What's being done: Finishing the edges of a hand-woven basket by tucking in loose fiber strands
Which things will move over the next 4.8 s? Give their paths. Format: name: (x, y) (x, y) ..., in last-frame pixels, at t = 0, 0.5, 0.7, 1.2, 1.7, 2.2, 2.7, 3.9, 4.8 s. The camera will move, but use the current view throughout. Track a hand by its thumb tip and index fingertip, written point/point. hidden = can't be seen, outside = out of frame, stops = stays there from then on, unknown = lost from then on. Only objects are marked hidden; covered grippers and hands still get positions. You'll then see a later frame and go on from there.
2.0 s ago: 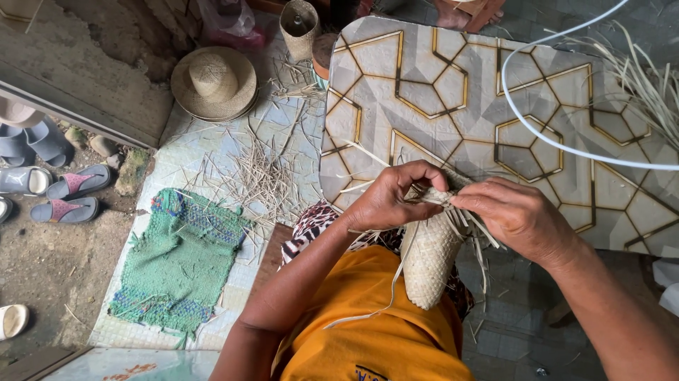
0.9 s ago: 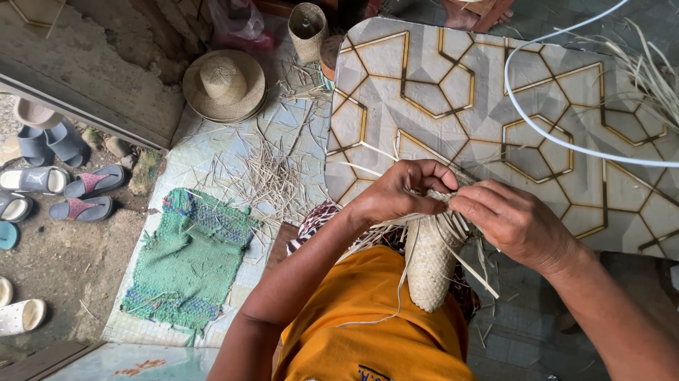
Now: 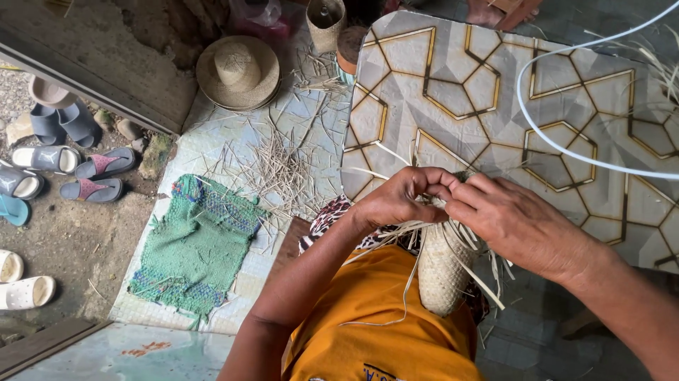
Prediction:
woven straw basket with loose fiber ends: (446, 257) (450, 260) (451, 259) (455, 261) (466, 260) (447, 247) (444, 248) (460, 247) (497, 160)
left hand: (445, 220)/(463, 194) (448, 218)/(461, 197) (448, 217)/(460, 198) (454, 217)/(468, 197) (471, 216)/(482, 194) (437, 198)/(446, 187) (423, 205)/(434, 199) (469, 224)/(483, 203) (510, 234)/(517, 231)
right hand: (483, 210)/(449, 207) (486, 205)/(465, 215) (470, 206)/(460, 210) (475, 217)/(469, 217) (493, 206)/(496, 212) (463, 204)/(459, 180) (449, 212)/(458, 189) (482, 223)/(487, 227) (526, 240)/(523, 236)

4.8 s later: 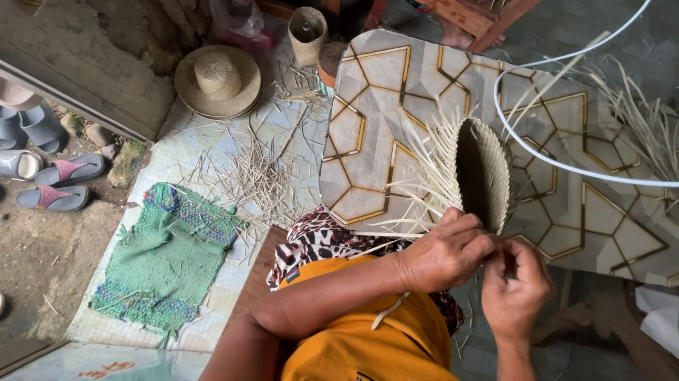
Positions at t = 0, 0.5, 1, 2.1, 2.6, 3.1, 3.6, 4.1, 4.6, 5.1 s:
woven straw basket with loose fiber ends: (475, 175) (476, 176) (474, 178) (475, 201) (477, 182) (431, 146) (429, 149) (441, 142) (422, 152) (417, 155)
left hand: (488, 245)/(495, 243) (486, 234)/(490, 230) (480, 241)/(480, 246) (429, 213)/(421, 209) (431, 208)/(423, 201) (431, 205)/(422, 210) (422, 197)/(414, 211) (421, 202)/(411, 217) (432, 222)/(431, 224) (431, 217)/(429, 211)
right hand: (502, 251)/(500, 248) (498, 238)/(501, 246) (489, 245)/(493, 249) (433, 230)/(438, 222) (455, 228)/(456, 224) (440, 218)/(449, 212) (436, 217)/(441, 212) (444, 221)/(445, 218) (457, 227)/(459, 227) (450, 220)/(454, 219)

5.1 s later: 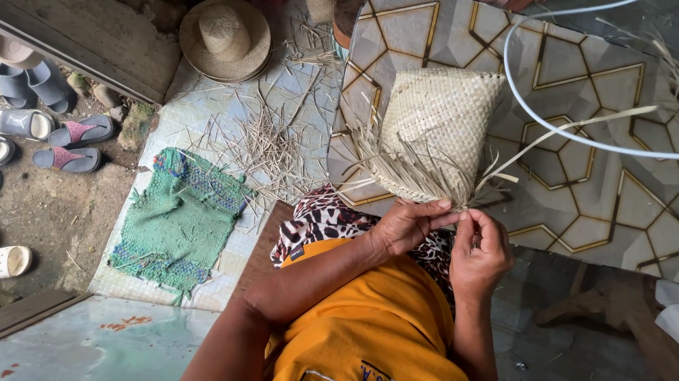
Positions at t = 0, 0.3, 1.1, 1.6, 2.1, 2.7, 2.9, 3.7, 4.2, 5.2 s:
woven straw basket with loose fiber ends: (437, 135) (439, 138) (438, 139) (443, 139) (445, 145) (445, 148) (445, 148) (445, 147) (444, 146) (435, 135)
left hand: (447, 205)/(446, 199) (449, 206)/(428, 217) (448, 203)/(439, 213) (449, 206)/(429, 218) (453, 206)/(419, 218) (455, 206)/(419, 224) (455, 209)/(422, 226) (451, 212)/(428, 232) (453, 208)/(424, 229) (473, 210)/(441, 231)
right hand: (469, 211)/(474, 211) (472, 214)/(474, 211) (472, 212)/(474, 208) (474, 211)/(475, 208) (475, 217)/(476, 215) (476, 218)/(478, 215) (476, 220)/(479, 218) (475, 220)/(477, 217) (476, 217)/(479, 212) (484, 219)/(484, 217)

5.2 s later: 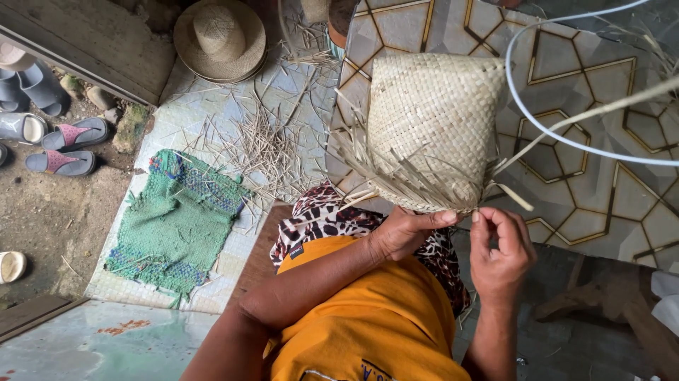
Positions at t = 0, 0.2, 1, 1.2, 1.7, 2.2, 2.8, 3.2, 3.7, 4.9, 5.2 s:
woven straw basket with loose fiber ends: (433, 130) (427, 128) (422, 126) (436, 134) (442, 147) (431, 142) (448, 133) (437, 123) (417, 113) (440, 119) (453, 126)
left hand: (472, 203)/(440, 225) (458, 211)/(454, 203) (469, 215)/(462, 197) (468, 211)/(468, 201) (444, 223)/(445, 211) (434, 193)/(404, 211) (435, 206)/(402, 211) (435, 196)/(401, 198) (448, 189)/(414, 206) (440, 201)/(431, 202) (447, 210)/(450, 200)
right hand: (482, 213)/(482, 210) (480, 210)/(481, 207) (479, 212)/(479, 208) (477, 213)/(484, 209) (460, 227)/(470, 212) (434, 211)/(443, 206) (440, 212)/(450, 210) (438, 204)/(440, 203) (445, 194)/(447, 192) (467, 201)/(472, 197) (479, 205)/(480, 205)

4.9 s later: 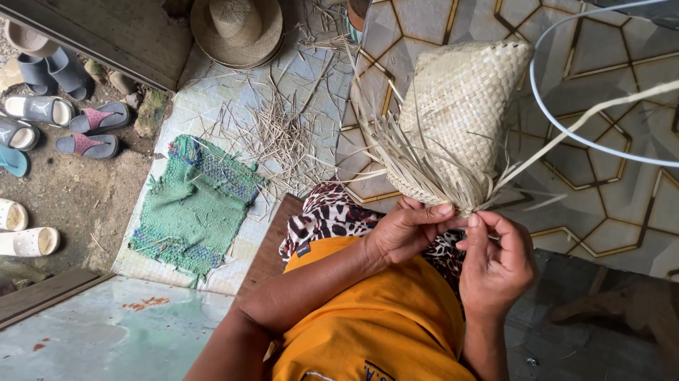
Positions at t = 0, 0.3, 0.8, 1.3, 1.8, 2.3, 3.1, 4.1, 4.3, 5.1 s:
woven straw basket with loose fiber ends: (454, 127) (468, 135) (449, 134) (461, 146) (457, 134) (434, 175) (437, 169) (432, 158) (426, 155) (466, 84)
left hand: (449, 213)/(439, 214) (455, 224)/(460, 213) (453, 232)/(456, 206) (455, 249)/(461, 216) (463, 259)/(470, 237) (459, 236)/(416, 252) (457, 230)/(440, 246) (447, 223)/(398, 232) (471, 212)/(446, 229) (482, 184)/(481, 173)
right hand: (477, 218)/(483, 213) (491, 223)/(492, 222) (478, 233)/(483, 230) (484, 259)/(489, 247) (492, 260)/(498, 252) (480, 250)/(496, 228) (498, 235)/(490, 226) (538, 226)/(539, 216) (467, 219)/(470, 218) (527, 217)/(522, 210)

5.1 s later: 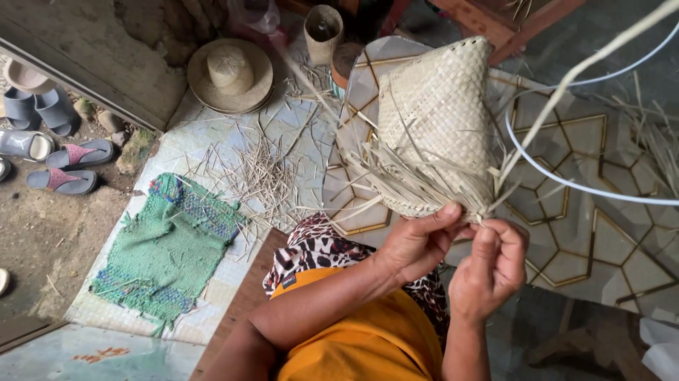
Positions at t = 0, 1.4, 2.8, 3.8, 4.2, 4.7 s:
woven straw basket with loose fiber ends: (435, 129) (421, 123) (427, 154) (421, 139) (425, 136) (426, 133)
left hand: (453, 211)/(452, 203) (457, 217)/(461, 197) (445, 226)/(462, 219) (461, 234)/(463, 205) (457, 227)/(458, 205) (457, 230)/(460, 202)
right hand: (489, 233)/(485, 228) (486, 223)/(492, 218) (486, 231)/(489, 230) (494, 229)/(494, 225) (490, 230)/(497, 225) (491, 238)/(502, 235)

